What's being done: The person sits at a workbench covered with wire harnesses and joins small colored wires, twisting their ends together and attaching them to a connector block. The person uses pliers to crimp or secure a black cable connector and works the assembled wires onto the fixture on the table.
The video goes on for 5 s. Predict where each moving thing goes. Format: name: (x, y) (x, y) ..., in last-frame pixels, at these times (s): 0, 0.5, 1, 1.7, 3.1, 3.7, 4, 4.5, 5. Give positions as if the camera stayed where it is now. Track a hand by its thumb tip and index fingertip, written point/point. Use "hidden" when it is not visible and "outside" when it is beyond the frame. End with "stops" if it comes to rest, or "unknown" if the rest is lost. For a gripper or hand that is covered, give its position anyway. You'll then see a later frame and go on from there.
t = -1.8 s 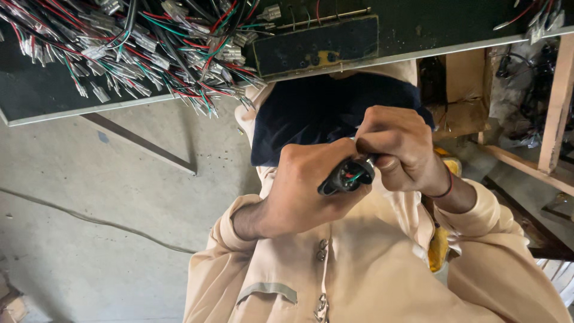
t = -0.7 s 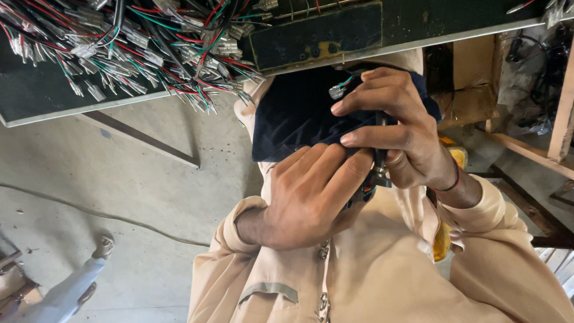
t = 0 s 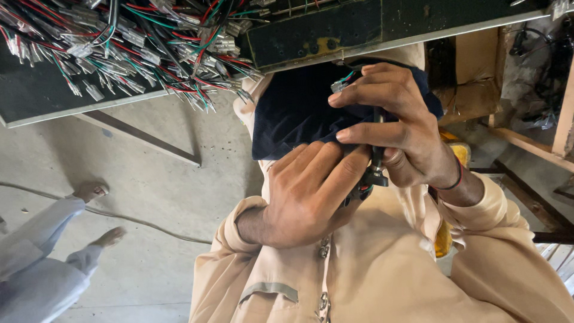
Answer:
black ignition switch with wired cable: (375, 172) (356, 170) (351, 169) (355, 169) (350, 171) (363, 169) (363, 181) (357, 184) (355, 181)
left hand: (354, 192)/(366, 147) (381, 182)/(362, 148) (378, 190)/(362, 151) (377, 185)/(362, 144) (369, 186)/(362, 139) (367, 197)/(367, 141) (365, 197)/(369, 144) (339, 197)/(359, 143) (337, 188)/(350, 137)
right hand: (389, 151)/(346, 132) (376, 145)/(344, 122) (378, 149)/(358, 126) (376, 144)/(359, 120) (381, 186)/(360, 168) (378, 175)/(365, 179) (370, 190)/(382, 162) (360, 186)/(362, 164) (359, 187)/(361, 161)

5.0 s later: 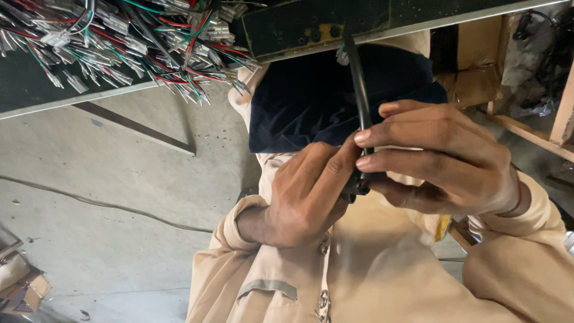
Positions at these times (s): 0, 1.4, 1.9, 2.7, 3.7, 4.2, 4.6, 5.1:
black ignition switch with wired cable: (361, 179) (347, 177) (346, 175) (332, 166) (339, 156) (343, 94) (351, 104) (364, 123)
left hand: (341, 186)/(356, 133) (357, 182)/(357, 137) (355, 178)/(355, 135) (336, 176)/(334, 131) (330, 162)/(341, 129) (347, 110)/(354, 66) (325, 118)/(330, 84) (332, 129)/(325, 76)
right hand: (365, 186)/(369, 160) (363, 172)/(353, 148) (355, 182)/(349, 151) (358, 170)/(336, 165) (378, 152)/(363, 116) (376, 107)/(372, 81) (434, 114)/(426, 87) (496, 134)/(500, 107)

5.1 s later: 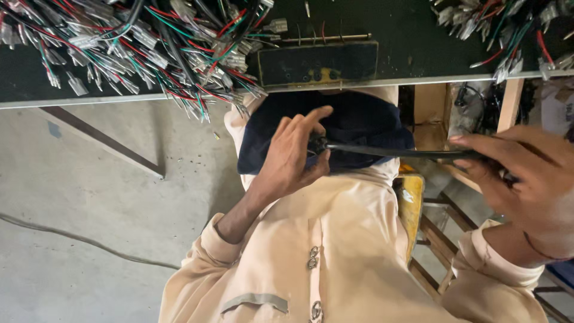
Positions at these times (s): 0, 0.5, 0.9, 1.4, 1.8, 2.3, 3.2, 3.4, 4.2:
black ignition switch with wired cable: (354, 149) (323, 167) (366, 155) (387, 143) (330, 144) (364, 152) (350, 138) (315, 117) (306, 113)
left hand: (325, 153)/(326, 106) (318, 164)/(319, 144) (314, 116)/(306, 118) (321, 149)/(327, 127) (304, 146)/(308, 141) (341, 144)/(339, 145) (339, 136)/(333, 134) (322, 123)/(318, 121) (308, 113)/(310, 114)
right hand: (457, 166)/(459, 144) (342, 166)/(339, 158) (320, 140)/(331, 130) (353, 155)/(359, 145) (358, 156)/(357, 128) (386, 140)/(379, 132) (372, 106)/(363, 101) (361, 112)/(355, 104) (338, 90)/(334, 97)

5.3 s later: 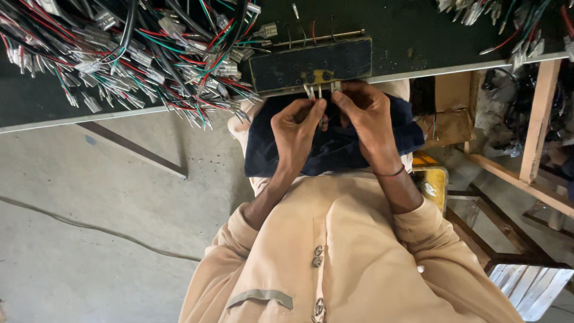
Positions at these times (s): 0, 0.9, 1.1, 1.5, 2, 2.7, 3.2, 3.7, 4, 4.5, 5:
black ignition switch with wired cable: (323, 121) (326, 124) (329, 124) (329, 111) (327, 99) (320, 123) (318, 123) (312, 125) stops
left hand: (322, 99)/(324, 101) (319, 99)/(322, 109) (322, 98)/(322, 104) (322, 97)/(321, 97) (326, 106)/(317, 103) (313, 111)/(307, 105) (311, 103)/(305, 99) (295, 96)/(295, 97) (297, 105)/(297, 111) (298, 99)/(300, 107) (299, 98)/(298, 107)
right hand: (332, 90)/(332, 84) (332, 90)/(333, 87) (333, 90)/(332, 87) (326, 95)/(321, 100) (321, 89)/(316, 92) (317, 87)/(314, 90) (317, 89)/(312, 91) (306, 97)/(307, 98) (306, 96)/(304, 98) (307, 94)/(303, 93) (304, 92)/(301, 89)

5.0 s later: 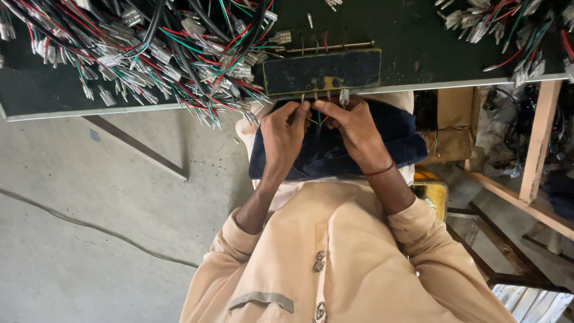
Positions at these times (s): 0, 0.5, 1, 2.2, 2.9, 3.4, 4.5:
black ignition switch with wired cable: (318, 131) (321, 122) (321, 119) (417, 147) (415, 149) (417, 150) (414, 142)
left hand: (307, 101)/(306, 111) (308, 80)/(317, 88) (304, 79)/(321, 83) (420, 162)/(401, 148) (411, 162)/(404, 149) (416, 162)/(403, 150) (406, 147)/(406, 139)
right hand: (313, 95)/(310, 92) (330, 125)/(326, 114) (330, 104)/(322, 72) (439, 153)/(432, 135) (430, 145)/(434, 148) (433, 149)/(438, 149) (425, 137)/(423, 139)

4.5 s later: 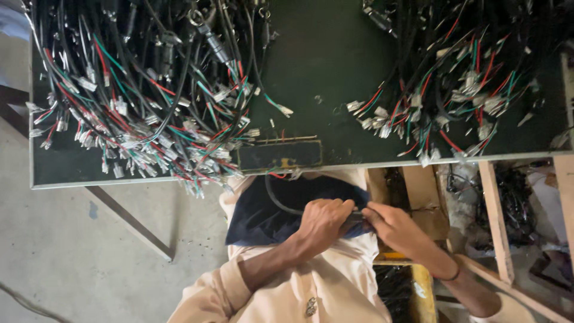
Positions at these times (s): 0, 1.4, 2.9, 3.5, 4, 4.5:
black ignition switch with wired cable: (356, 216) (345, 225) (320, 256) (340, 245) (343, 233) (492, 249)
left hand: (349, 220)/(347, 213) (340, 230)/(332, 225) (318, 266)/(318, 256) (327, 252)/(322, 247) (330, 244)/(325, 245) (312, 238)/(313, 222)
right hand: (364, 211)/(365, 214) (357, 225)/(363, 237) (336, 270)/(329, 254) (347, 258)/(345, 231) (335, 235)/(343, 220) (503, 280)/(498, 261)

